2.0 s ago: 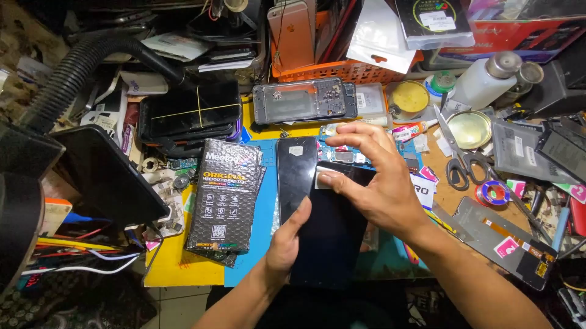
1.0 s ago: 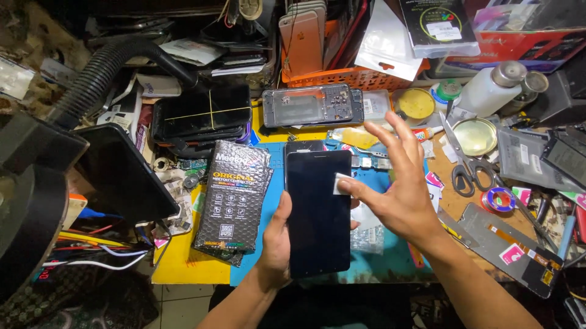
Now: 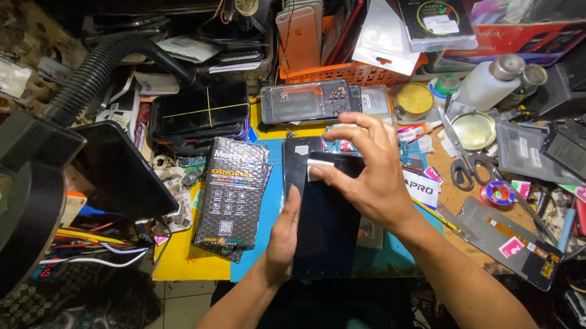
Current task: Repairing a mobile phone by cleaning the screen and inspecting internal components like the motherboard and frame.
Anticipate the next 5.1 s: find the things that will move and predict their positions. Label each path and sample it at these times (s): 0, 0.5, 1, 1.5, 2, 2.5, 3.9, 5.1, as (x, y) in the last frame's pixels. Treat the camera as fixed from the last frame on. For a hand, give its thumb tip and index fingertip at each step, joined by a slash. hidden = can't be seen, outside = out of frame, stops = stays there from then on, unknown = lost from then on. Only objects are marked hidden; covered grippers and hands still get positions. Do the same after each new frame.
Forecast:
black phone with exposed motherboard: (328, 217) (321, 203) (318, 197) (308, 195) (300, 187) (305, 191) (327, 201) (314, 195)
small white cleaning wipe: (318, 170) (335, 183) (322, 188) (331, 179) (322, 194) (329, 193) (320, 149) (336, 140)
left hand: (295, 187)/(337, 174) (292, 180)/(342, 178) (307, 196)/(319, 171) (298, 193)/(304, 167) (285, 186)/(286, 163) (285, 187)/(306, 168) (282, 173)/(343, 161) (288, 182)/(329, 158)
right hand: (313, 168)/(326, 140) (329, 181)/(356, 118) (319, 186)/(339, 158) (331, 177)/(331, 148) (320, 192)/(346, 146) (325, 189)/(348, 133) (313, 147)/(325, 125) (333, 136)/(348, 100)

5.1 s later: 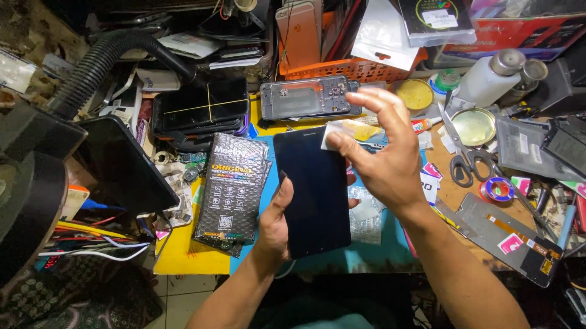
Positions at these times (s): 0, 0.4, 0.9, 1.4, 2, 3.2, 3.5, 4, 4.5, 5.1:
black phone with exposed motherboard: (313, 193) (316, 191) (321, 205) (305, 186) (315, 196) (293, 190) (298, 196) (306, 197) (311, 193) (317, 209)
small white cleaning wipe: (335, 137) (304, 216) (347, 152) (324, 211) (329, 192) (414, 162) stops
left hand: (288, 180)/(329, 156) (292, 175)/(328, 159) (312, 193)/(335, 170) (288, 180)/(320, 159) (297, 185)/(322, 168) (257, 182)/(294, 141) (253, 170)/(322, 148) (270, 174)/(318, 159) (279, 179)/(330, 164) (295, 179)/(329, 208)
right hand: (333, 134)/(348, 98) (298, 222)/(343, 126) (345, 148)/(359, 109) (321, 210)/(353, 139) (328, 189)/(345, 138) (294, 240)/(301, 211) (331, 195)/(332, 178) (285, 229)/(296, 183) (289, 220)/(299, 183) (316, 198)/(320, 185)

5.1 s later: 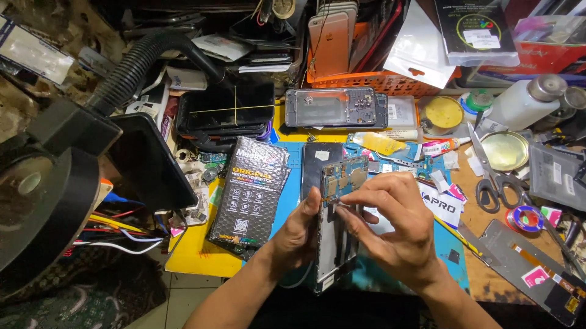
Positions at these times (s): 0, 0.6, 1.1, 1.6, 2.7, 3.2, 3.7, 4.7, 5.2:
black phone with exposed motherboard: (339, 222) (342, 227) (346, 229) (345, 228) (342, 224) (341, 227) (339, 232) (341, 237) (328, 225)
pink and yellow toothbrush: (429, 237) (429, 237) (429, 237) (429, 237) (429, 237) (429, 237) (423, 221) (393, 229) (417, 222)
left hand: (318, 189)/(350, 222) (327, 195)/(363, 207) (337, 205)/(372, 205) (324, 194)/(367, 197) (316, 189)/(356, 196) (329, 212)/(353, 214) (331, 212)/(372, 225) (332, 219)/(352, 219) (320, 208)/(362, 208)
right hand: (339, 211)/(346, 199) (345, 209)/(351, 205) (349, 213)/(362, 216) (349, 215)/(355, 210) (344, 216)/(342, 205) (343, 223)/(339, 208) (415, 229)/(424, 211) (384, 238)/(371, 219) (413, 227)/(412, 215)

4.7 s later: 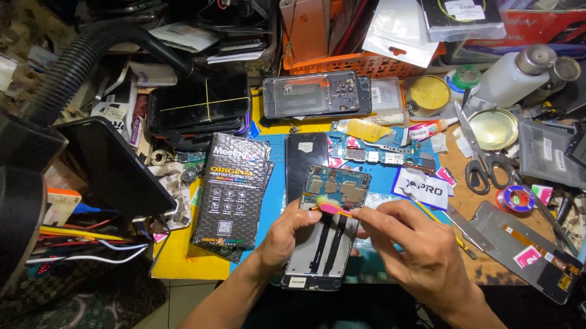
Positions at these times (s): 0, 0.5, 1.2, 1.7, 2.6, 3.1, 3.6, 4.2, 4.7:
black phone with exposed motherboard: (326, 228) (311, 218) (314, 218) (315, 218) (316, 225) (323, 227) (329, 235) (331, 237) (326, 238)
pink and yellow toothbrush: (375, 219) (398, 210) (382, 211) (397, 206) (384, 207) (372, 211) (392, 171) (375, 181) (367, 210)
left hand: (316, 211)/(337, 209) (300, 202)/(346, 198) (302, 203)/(348, 197) (302, 202)/(348, 197) (304, 209)/(349, 205) (314, 209)/(339, 211) (329, 225)/(346, 173) (337, 232)/(357, 200) (324, 224)/(344, 174)
right hand: (368, 228)/(353, 210) (397, 215)/(395, 203) (382, 219)/(372, 202) (390, 214)/(387, 197) (379, 218)/(372, 198) (367, 221)/(358, 206) (369, 189)/(374, 166) (358, 192)/(355, 186) (364, 216)/(354, 200)

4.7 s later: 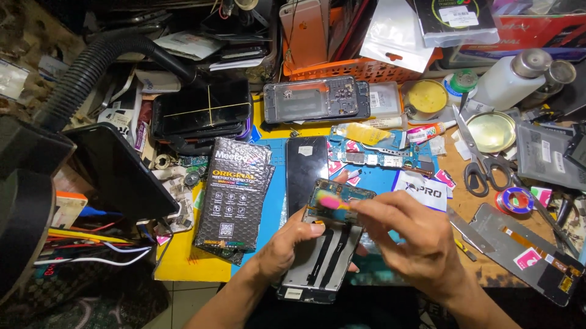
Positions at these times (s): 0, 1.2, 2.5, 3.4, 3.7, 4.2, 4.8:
black phone with exposed motherboard: (326, 241) (324, 240) (322, 222) (324, 222) (326, 223) stops
pink and yellow toothbrush: (364, 214) (427, 189) (426, 214) stops
left hand: (323, 227)/(343, 178) (314, 226)/(336, 174) (295, 199)/(327, 163) (302, 207)/(334, 175) (306, 218)/(332, 177) (312, 217)/(330, 176) (313, 215)/(331, 173)
right hand: (363, 220)/(353, 204) (422, 191)/(421, 177) (340, 239)/(342, 218) (303, 255)/(324, 210) (309, 248)/(327, 213) (313, 249)/(331, 212) (316, 245)/(332, 211)

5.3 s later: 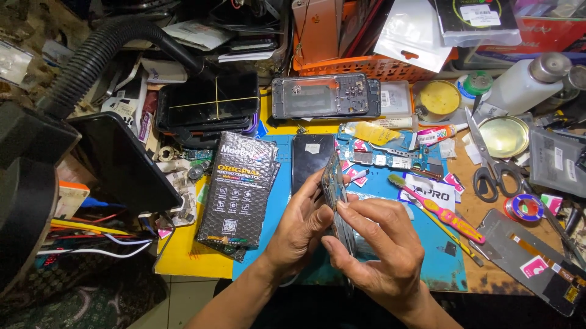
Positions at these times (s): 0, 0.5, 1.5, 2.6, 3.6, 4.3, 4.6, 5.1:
black phone with exposed motherboard: (339, 216) (342, 214) (333, 209) (335, 206) (316, 156) stops
left hand: (326, 212)/(341, 170) (339, 212)/(340, 163) (305, 193)/(309, 174) (308, 177)/(307, 187) (276, 144)/(282, 145) (264, 143)/(270, 143) (266, 149)/(274, 147) (326, 193)/(330, 179)
right hand: (326, 236)/(341, 210) (337, 232)/(349, 204) (362, 193)/(356, 175) (370, 189)/(362, 174) (354, 209)/(357, 173) (386, 189)/(370, 165) (368, 198)/(375, 174) (383, 191)/(383, 176)

